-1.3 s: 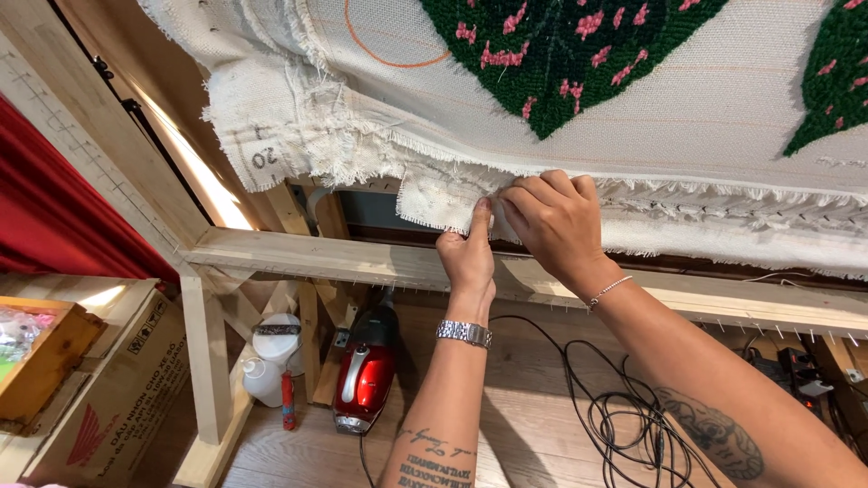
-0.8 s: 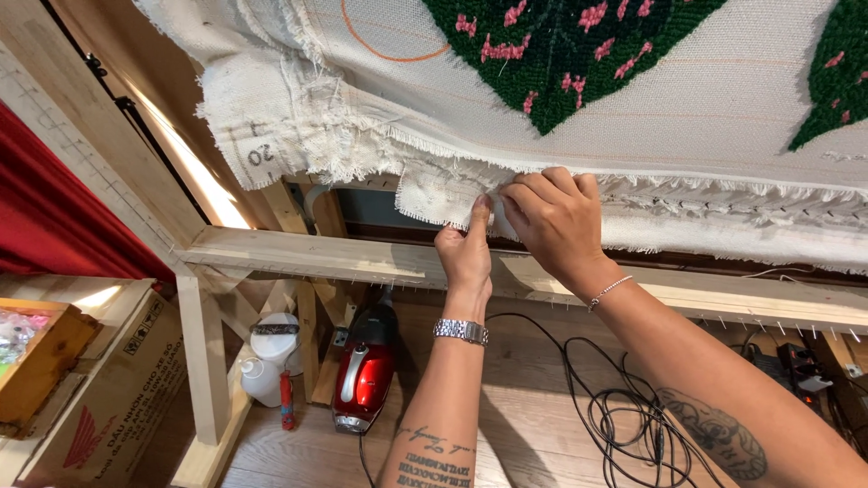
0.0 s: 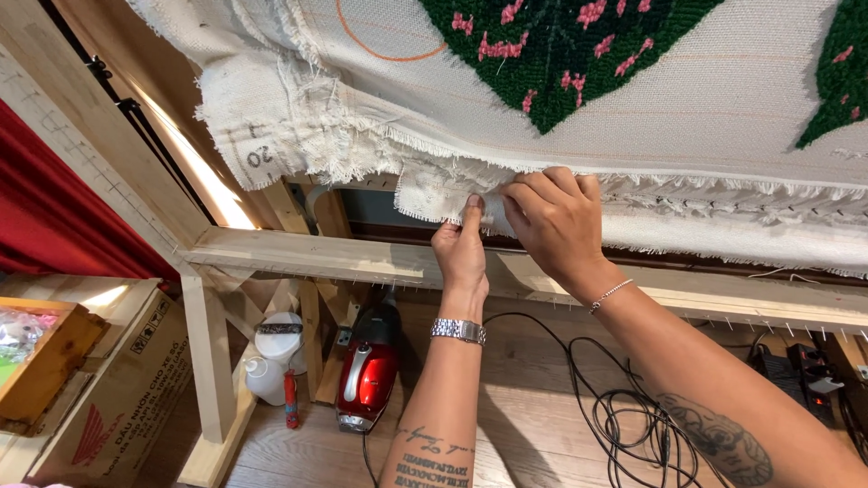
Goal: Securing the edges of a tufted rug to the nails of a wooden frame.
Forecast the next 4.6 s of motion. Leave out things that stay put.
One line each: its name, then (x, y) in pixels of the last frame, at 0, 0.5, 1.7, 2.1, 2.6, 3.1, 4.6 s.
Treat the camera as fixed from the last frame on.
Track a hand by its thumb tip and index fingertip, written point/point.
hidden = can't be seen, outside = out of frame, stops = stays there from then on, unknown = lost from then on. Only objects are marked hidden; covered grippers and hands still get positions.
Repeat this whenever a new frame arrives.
left hand: (476, 201)/(481, 214) (473, 203)/(484, 199) (475, 201)/(484, 220) (477, 200)/(484, 227) (479, 194)/(478, 227) (480, 192)/(489, 200) (463, 184)/(468, 219)
right hand: (506, 200)/(508, 195) (482, 205)/(484, 192) (486, 185)/(493, 185) (486, 180)/(495, 183) (490, 181)/(495, 179) (489, 182)/(493, 180) (485, 192)/(492, 192)

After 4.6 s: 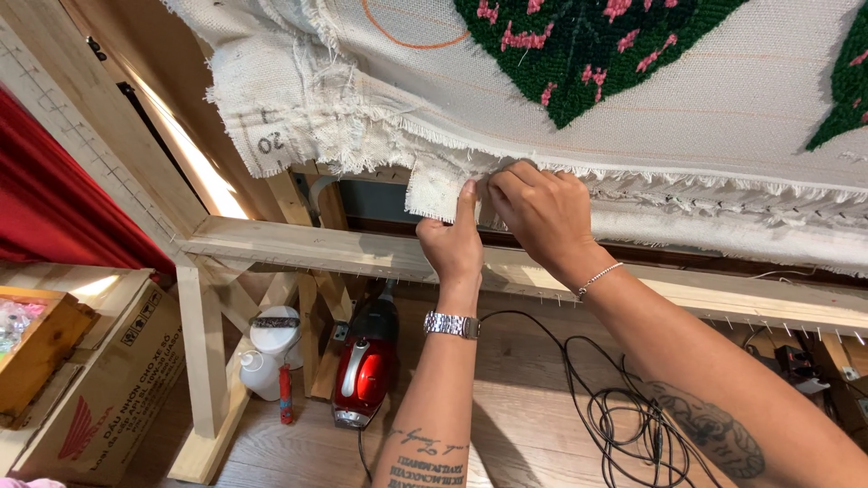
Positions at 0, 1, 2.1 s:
left hand: (471, 183)/(476, 218) (471, 186)/(472, 190) (454, 184)/(456, 183)
right hand: (494, 191)/(501, 192) (485, 186)/(497, 186) (483, 189)/(482, 183)

